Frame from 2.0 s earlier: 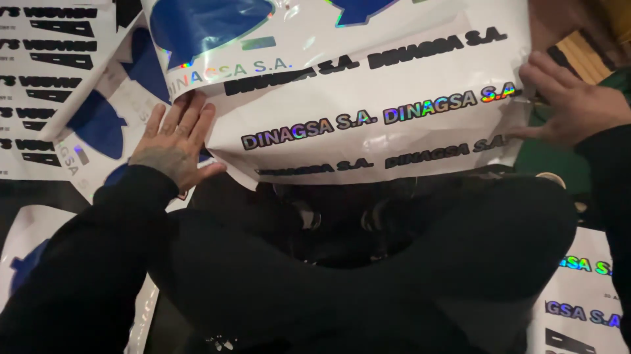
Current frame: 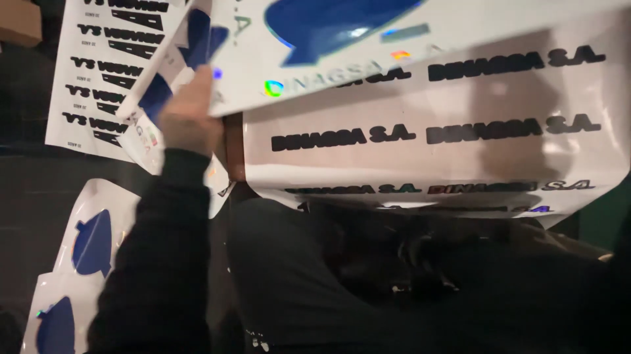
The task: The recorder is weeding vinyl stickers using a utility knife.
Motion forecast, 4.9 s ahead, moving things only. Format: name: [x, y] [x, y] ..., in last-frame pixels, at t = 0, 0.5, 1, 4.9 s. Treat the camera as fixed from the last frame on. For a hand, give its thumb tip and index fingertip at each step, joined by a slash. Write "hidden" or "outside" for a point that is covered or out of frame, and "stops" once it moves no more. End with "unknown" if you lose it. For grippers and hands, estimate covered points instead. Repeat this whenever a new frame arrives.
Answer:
long sheet with blue logos and holographic lettering: [345, 34] [353, 31] [367, 27] [362, 78]

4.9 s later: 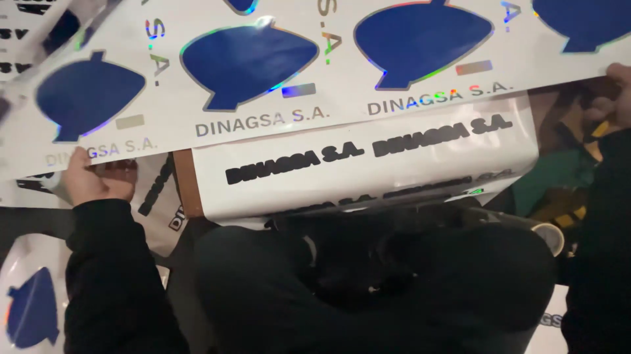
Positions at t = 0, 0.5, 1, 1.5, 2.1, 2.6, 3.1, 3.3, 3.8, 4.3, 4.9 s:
long sheet with blue logos and holographic lettering: [330, 64] [348, 42] stops
yellow and black utility knife: hidden hidden [525, 76] [534, 50] [521, 56] [515, 56] [535, 76] [440, 124] [397, 116] stops
tiny holographic dot sticker: [513, 90] [513, 90] [513, 90] [513, 90] [513, 90] [482, 57] [429, 101] [407, 119] [375, 111] [371, 109] [368, 106]
left hand: [81, 149]/[94, 134] [367, 209]/[354, 144] [369, 203]/[366, 140] [447, 154]/[449, 95] [485, 132]/[473, 68] [486, 129]/[475, 67] [464, 174]/[469, 117] [401, 193]/[389, 130] [384, 182]/[369, 124] [376, 179]/[360, 119] [383, 173]/[366, 114]

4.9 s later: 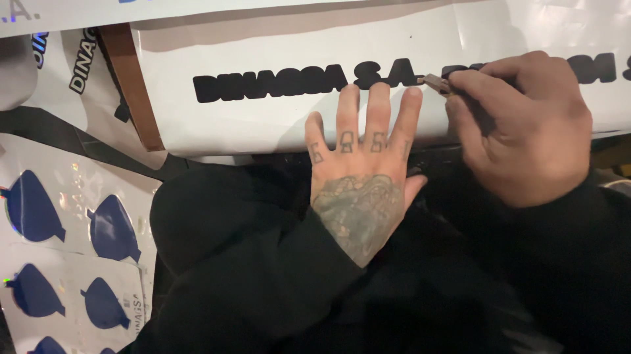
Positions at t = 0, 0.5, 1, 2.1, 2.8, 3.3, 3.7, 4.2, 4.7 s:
yellow and black utility knife: [458, 93] [578, 36] outside hidden [459, 108] [463, 110] [460, 110] [582, 52] outside
holographic letter A sticker: outside outside outside outside [395, 105] [398, 103] [400, 102] [388, 130] [388, 130]
tiny holographic dot sticker: [420, 81] [414, 98] [408, 118] stops
left hand: [421, 174]/[411, 87] [475, 154]/[433, 74] [587, 132]/[618, 21] [553, 186]/[615, 92] [423, 209]/[395, 126] [422, 201]/[396, 119] [429, 191]/[397, 107] [457, 168]/[401, 88] [561, 155]/[585, 44]
right hand: [459, 95]/[457, 75] outside outside outside [444, 107]/[452, 87] [445, 109]/[448, 90] [447, 112]/[446, 92] outside outside

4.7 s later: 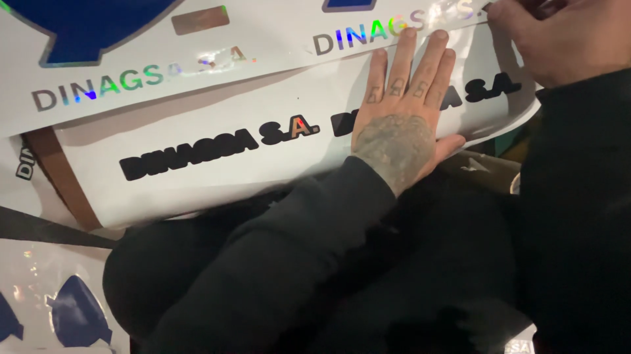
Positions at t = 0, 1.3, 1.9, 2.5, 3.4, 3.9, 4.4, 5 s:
yellow and black utility knife: [523, 10] [512, 61] [341, 150] [341, 150] hidden hidden [508, 38] [441, 127]
holographic letter S sticker: [465, 9] [465, 9] [465, 9] [465, 9] [465, 9] [465, 9] [458, 61] hidden
tiny holographic dot sticker: [479, 14] hidden [300, 148] [291, 148] [283, 184] stops
left hand: [461, 137]/[447, 49] [445, 179]/[451, 98] [354, 222]/[302, 159] [353, 214]/[302, 150] [444, 177]/[436, 92] [451, 164]/[438, 83] [450, 163]/[437, 87] [407, 273]/[374, 190]
right hand: outside/[521, 4] [479, 42]/[482, 41] [343, 150]/[337, 133] [343, 152]/[336, 135] [508, 27]/[507, 41] unknown

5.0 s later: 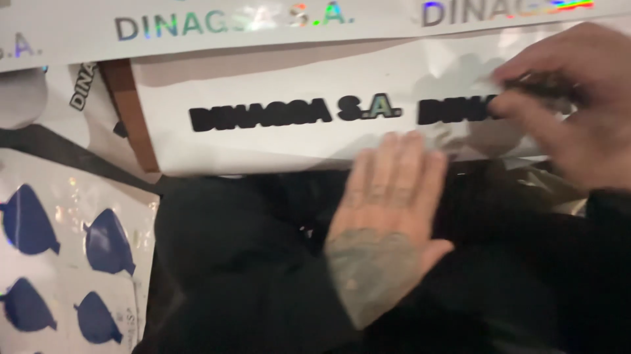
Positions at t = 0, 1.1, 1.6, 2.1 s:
yellow and black utility knife: [537, 88] [453, 103] [418, 99] [415, 98]
left hand: [459, 245]/[447, 146] [411, 213]/[381, 122] [409, 205]/[386, 123] [410, 210]/[388, 123]
right hand: [504, 95]/[519, 63] [452, 121]/[447, 90] [442, 115]/[425, 85] [439, 111]/[421, 88]

